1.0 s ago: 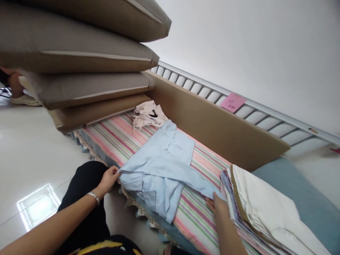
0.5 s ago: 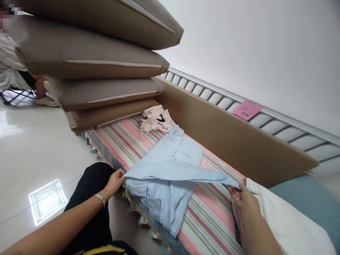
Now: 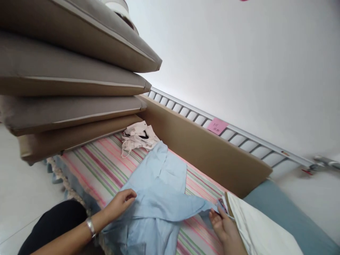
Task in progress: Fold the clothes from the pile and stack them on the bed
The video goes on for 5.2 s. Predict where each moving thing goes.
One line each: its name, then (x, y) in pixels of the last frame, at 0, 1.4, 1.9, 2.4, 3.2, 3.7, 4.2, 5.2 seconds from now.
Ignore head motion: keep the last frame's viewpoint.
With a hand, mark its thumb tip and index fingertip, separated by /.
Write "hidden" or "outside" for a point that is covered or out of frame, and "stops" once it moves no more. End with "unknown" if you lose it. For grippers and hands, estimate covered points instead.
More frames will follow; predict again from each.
light blue shirt: (155, 198) (152, 175) (148, 201) (151, 204) (162, 249) (161, 254) (161, 244) (161, 201)
left hand: (134, 198)/(136, 199) (133, 184)/(132, 182) (116, 187)/(109, 195) (115, 205)/(114, 210) outside outside (123, 237)/(124, 232) (152, 214)/(155, 200)
right hand: (214, 206)/(217, 207) (165, 166)/(167, 164) unknown

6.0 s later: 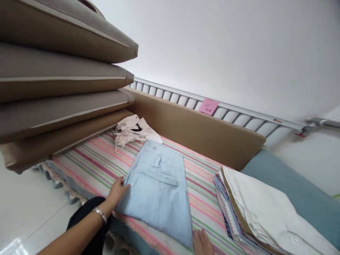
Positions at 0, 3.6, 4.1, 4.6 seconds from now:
light blue shirt: (158, 186) (151, 180) (156, 185) (162, 186)
left hand: (129, 184)/(126, 178) (105, 168)/(105, 166) (146, 185)/(145, 180) (162, 185)/(161, 186)

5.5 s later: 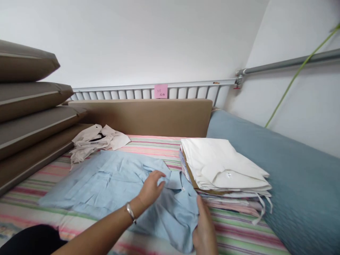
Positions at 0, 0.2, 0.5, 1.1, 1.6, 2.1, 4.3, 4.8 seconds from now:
light blue shirt: (127, 188) (125, 187) (119, 186) (126, 186) (126, 184) (127, 189) (143, 185) (141, 185)
left hand: (165, 181)/(167, 178) (160, 179)/(162, 176) (180, 177)/(175, 174) (186, 165)/(188, 166) (178, 170)/(182, 165) (171, 178)/(173, 170) (86, 167)/(77, 167) (76, 166)/(71, 163)
right hand: (198, 195)/(193, 192) (188, 192)/(192, 189) (188, 199)/(187, 193) (190, 197)/(190, 193) (175, 197)/(171, 188) (173, 188)/(183, 181) unknown

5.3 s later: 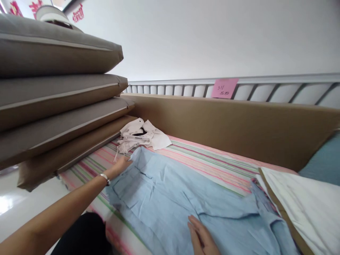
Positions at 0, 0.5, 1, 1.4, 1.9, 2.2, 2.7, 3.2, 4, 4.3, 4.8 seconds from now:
light blue shirt: (186, 202) (211, 223) (208, 233) (206, 233) (208, 234) (207, 239) (200, 234) (173, 218) (163, 206) (167, 210) (167, 206)
left hand: (132, 161)/(132, 166) (210, 243)/(211, 234) (162, 193)/(163, 180) (184, 182)/(185, 174) (182, 177)/(181, 168) (176, 217)/(181, 202) (179, 222)/(181, 204) (174, 216)/(176, 199) (151, 178)/(155, 179) (151, 191)/(156, 182) (152, 184)/(156, 178)
right hand: (191, 225)/(188, 219) (207, 219)/(201, 215) (210, 221)/(216, 208) (161, 244)/(162, 221) (171, 247)/(172, 225) outside/(243, 238) outside (187, 196)/(185, 188) (144, 191)/(145, 188) (174, 171)/(175, 170) (179, 158)/(180, 160)

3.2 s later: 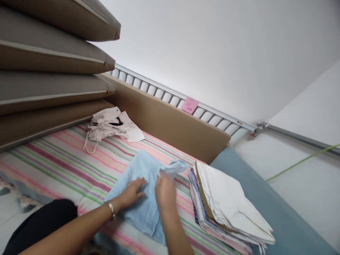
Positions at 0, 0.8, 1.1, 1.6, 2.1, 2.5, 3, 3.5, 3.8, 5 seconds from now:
light blue shirt: (146, 193) (138, 186) (139, 189) (138, 187) (139, 187) (139, 184) (140, 182) (141, 184) stops
left hand: (146, 192)/(147, 181) (129, 165)/(130, 167) (126, 177)/(130, 169) (127, 170)/(131, 166) (127, 168)/(128, 162) (126, 195)/(120, 201) (136, 187)/(133, 189) (123, 193)/(123, 196) (119, 189)/(116, 191) (140, 206)/(145, 193)
right hand: (160, 176)/(158, 172) (121, 176)/(121, 174) (149, 160)/(149, 160) (152, 151)/(152, 153) (153, 180)/(154, 176) (152, 216)/(150, 207) (161, 211)/(160, 204) (158, 227)/(155, 214) (156, 226)/(155, 219) (151, 178)/(151, 177)

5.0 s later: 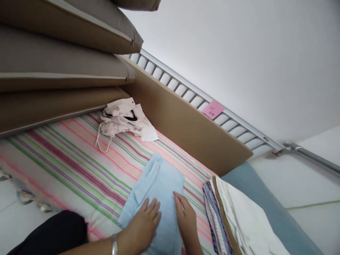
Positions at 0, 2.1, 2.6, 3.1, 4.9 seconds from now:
light blue shirt: (157, 202) (160, 230) (158, 233) (173, 244) (260, 234)
left hand: (159, 230)/(164, 213) (136, 177)/(141, 181) (134, 194)/(126, 193) (157, 181)/(152, 179) (264, 229)/(259, 216)

